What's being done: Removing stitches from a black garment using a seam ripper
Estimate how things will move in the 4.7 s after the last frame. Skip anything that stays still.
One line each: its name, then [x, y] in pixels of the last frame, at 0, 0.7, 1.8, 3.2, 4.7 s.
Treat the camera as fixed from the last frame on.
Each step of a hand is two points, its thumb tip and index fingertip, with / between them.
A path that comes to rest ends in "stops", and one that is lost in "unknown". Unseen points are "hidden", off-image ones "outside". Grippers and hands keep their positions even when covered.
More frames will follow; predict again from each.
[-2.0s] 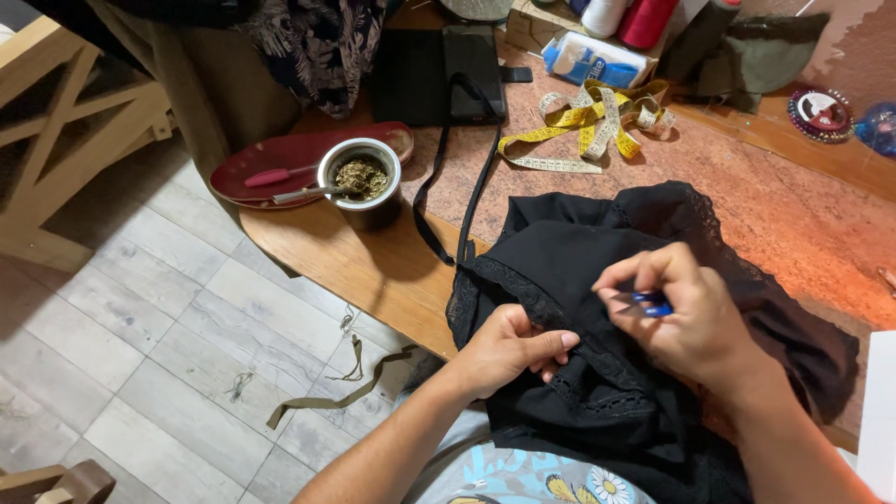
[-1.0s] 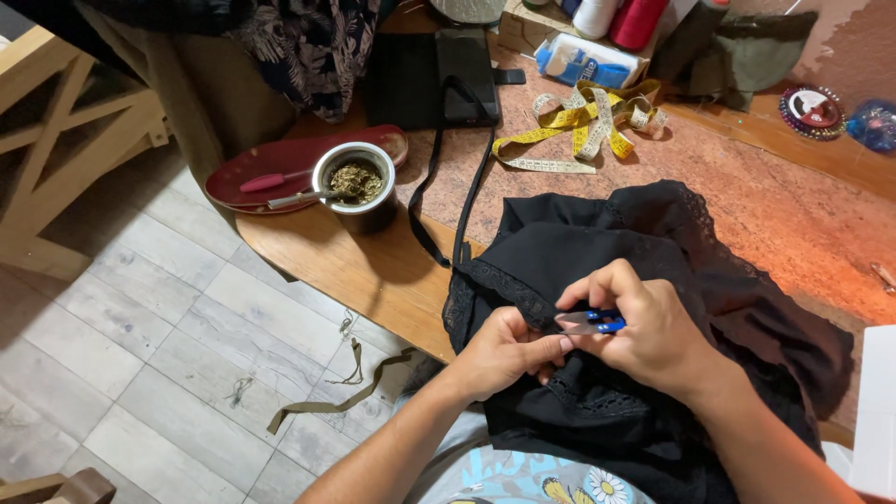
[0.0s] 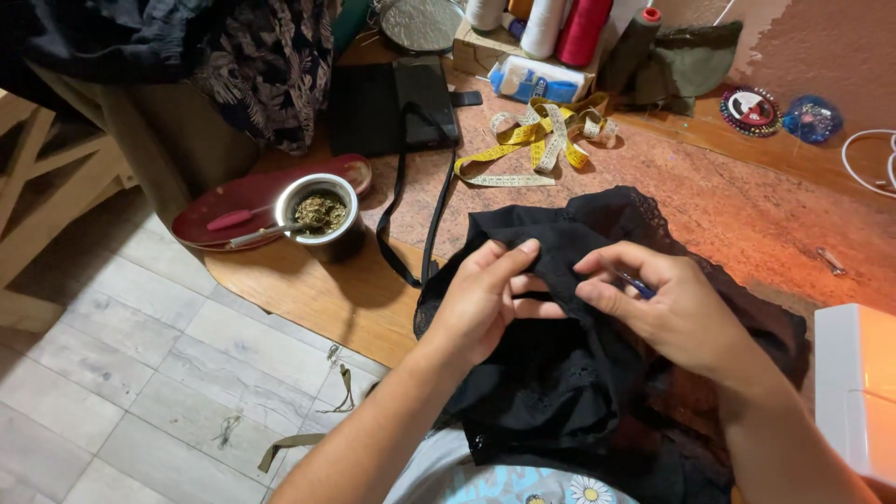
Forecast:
black lace-trimmed garment: [602, 343] [600, 340] [569, 339] [604, 330] [578, 327]
blue-handled thread snips: [634, 286] [685, 252] [499, 239] [771, 341] [606, 183]
left hand: [536, 247]/[532, 256] [626, 381]/[613, 362] [569, 474]/[554, 460] [464, 424]/[426, 431] [446, 395]/[416, 396]
right hand: [582, 294]/[579, 276] [635, 239]/[643, 250] [511, 240]/[503, 233] [700, 325]/[725, 316] [579, 168]/[583, 164]

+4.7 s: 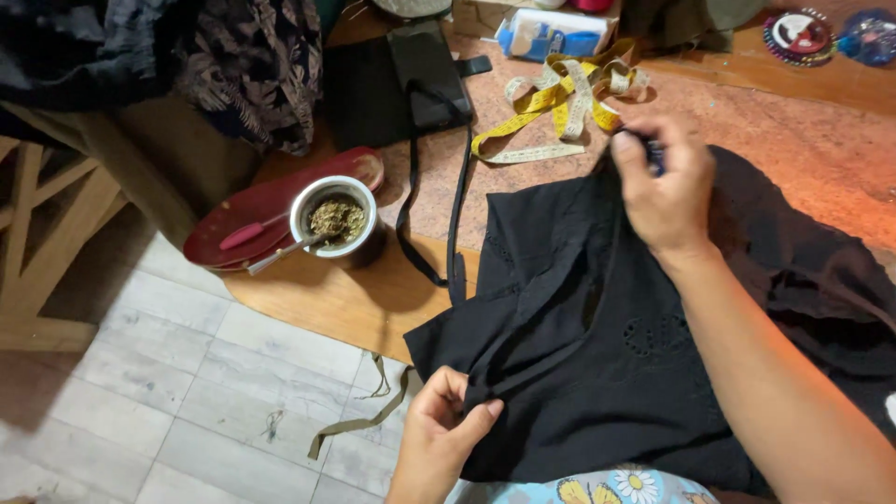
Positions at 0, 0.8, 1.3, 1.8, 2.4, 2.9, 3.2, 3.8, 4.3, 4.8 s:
black lace-trimmed garment: [637, 322] [640, 323] [670, 321] [659, 324] [648, 328] [650, 319] [652, 310] [648, 296] [684, 268] [750, 302]
blue-handled thread snips: [654, 154] [829, 203] [796, 339] [783, 176] [651, 144] [690, 138] [709, 120] [767, 79] hidden hidden
left hand: [496, 403]/[465, 407] [492, 399]/[461, 351] [506, 376]/[508, 378] [482, 384]/[467, 381] [475, 392]/[458, 392] [479, 399]/[465, 385] [477, 397]/[466, 373] [476, 391]/[459, 366] [469, 397]/[451, 401] [580, 474]/[550, 456]
right hand: [620, 140]/[624, 135] [757, 199]/[765, 187] [739, 331]/[758, 324] [721, 166]/[738, 174] [627, 194]/[629, 164] [646, 166]/[638, 139] [661, 137]/[657, 117] [701, 87]/[707, 98] [845, 25]/[842, 8] unknown

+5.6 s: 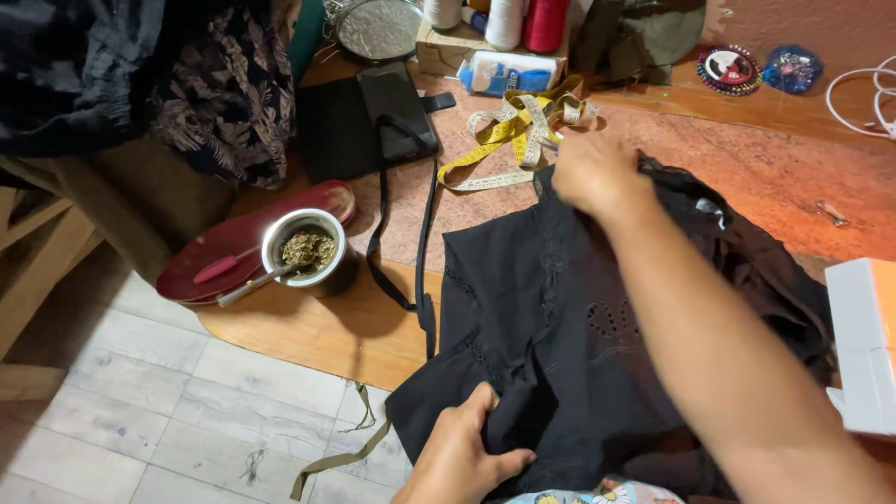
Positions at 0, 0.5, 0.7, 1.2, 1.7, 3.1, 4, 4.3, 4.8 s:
black lace-trimmed garment: [623, 329] [627, 333] [628, 336] [630, 333] [624, 327] [637, 335] [643, 319] [701, 105] [727, 53]
blue-handled thread snips: hidden [612, 155] [628, 160] [661, 143] [752, 122] [713, 120] [705, 88] [723, 156] [753, 275]
left hand: [528, 457]/[496, 430] [484, 466]/[451, 438] [514, 414]/[482, 369] [512, 395]/[485, 385] [526, 404]/[523, 400] [471, 351]/[478, 347] [461, 394]/[431, 415] [497, 19]/outside [539, 54]/[543, 64]
right hand: [581, 168]/[575, 151] [610, 155]/[605, 153] [609, 159]/[595, 154] [638, 154]/[628, 141] [718, 145]/[715, 144] [678, 112]/[662, 107] [699, 112]/[681, 109] outside [493, 44]/[464, 23]

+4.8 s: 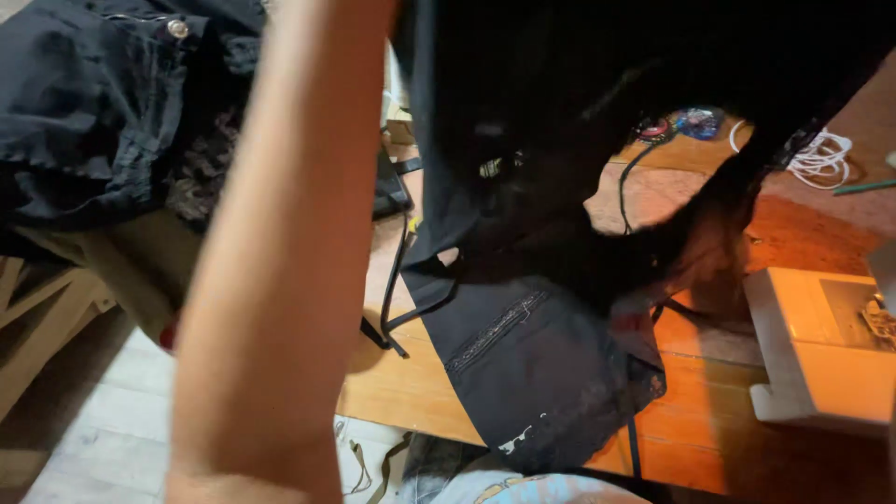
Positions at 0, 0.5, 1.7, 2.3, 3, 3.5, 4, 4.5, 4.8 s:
black lace-trimmed garment: [602, 126] [554, 266] [561, 283] [561, 283] [549, 293] [559, 282] stops
blue-handled thread snips: [668, 295] [713, 404] [690, 491] [619, 301] [641, 182] [652, 401] [677, 403] [665, 436] [717, 483]
left hand: [449, 141]/[453, 147] [390, 318]/[398, 314] [549, 414]/[538, 375] [601, 484]/[589, 391] [594, 485]/[588, 394] [507, 408]/[475, 330] [561, 436]/[547, 368] [557, 420]/[547, 386] [549, 416]/[540, 395]
right hand: [431, 129]/[408, 115] [705, 387]/[682, 377] [681, 481]/[655, 451] [617, 296]/[600, 295] [625, 182]/[614, 168] [623, 402]/[606, 395] [643, 409]/[635, 390] [632, 444]/[631, 422] [675, 461]/[678, 477]

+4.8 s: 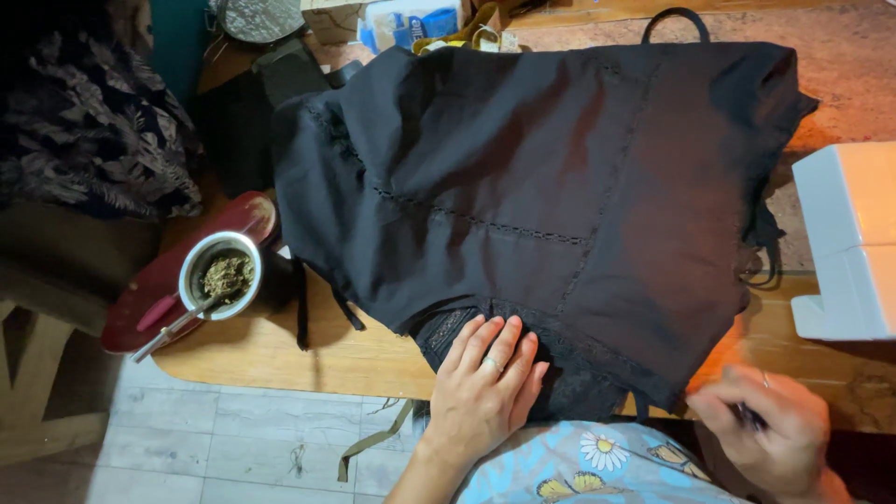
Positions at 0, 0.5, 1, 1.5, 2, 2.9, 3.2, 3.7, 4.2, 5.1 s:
blue-handled thread snips: [746, 414] [754, 440] [736, 432] [674, 410] [677, 410] [632, 325] [635, 325] stops
left hand: [546, 365]/[535, 342] [539, 363]/[528, 347] [537, 365]/[524, 346] [548, 362]/[507, 311] [522, 338]/[503, 308] [533, 290]/[532, 283] [531, 287]/[528, 282] [527, 286]/[525, 282] [519, 275]/[517, 286] [522, 302]/[524, 290]
right hand: [696, 394]/[699, 407] [719, 420]/[702, 421] [691, 408]/[691, 411] [634, 390]/[645, 380] [636, 387]/[649, 384] [595, 314]/[600, 311] [600, 312]/[601, 314] [599, 314]/[602, 322] [605, 310]/[601, 322] [592, 329]/[601, 323]

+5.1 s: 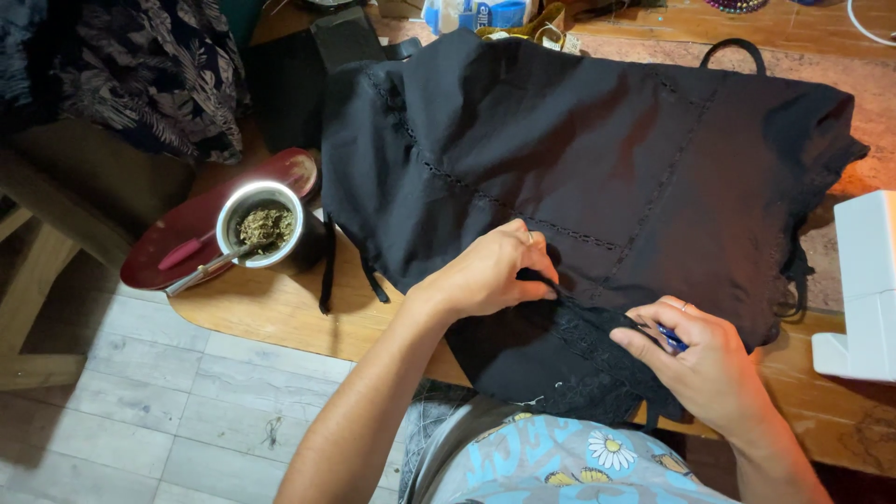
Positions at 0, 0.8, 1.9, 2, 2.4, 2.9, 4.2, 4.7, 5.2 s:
blue-handled thread snips: [668, 335] [670, 335] [674, 325] [674, 325] [672, 325] [678, 321] [681, 309] [680, 311] [682, 320]
left hand: [554, 298]/[557, 287] [547, 281]/[548, 276] [563, 331]/[553, 341] [533, 348]/[520, 360] [389, 409]/[380, 409] [620, 328]/[615, 318] [625, 317]/[622, 317] [612, 328]/[590, 350] [574, 364]/[566, 358]
right hand: [618, 334]/[628, 330] [624, 336]/[643, 344] [643, 314]/[672, 347] [644, 313]/[670, 347] [643, 313]/[670, 347] [646, 310]/[669, 343] [650, 301]/[665, 332] [647, 302]/[671, 334] [644, 318]/[646, 330]

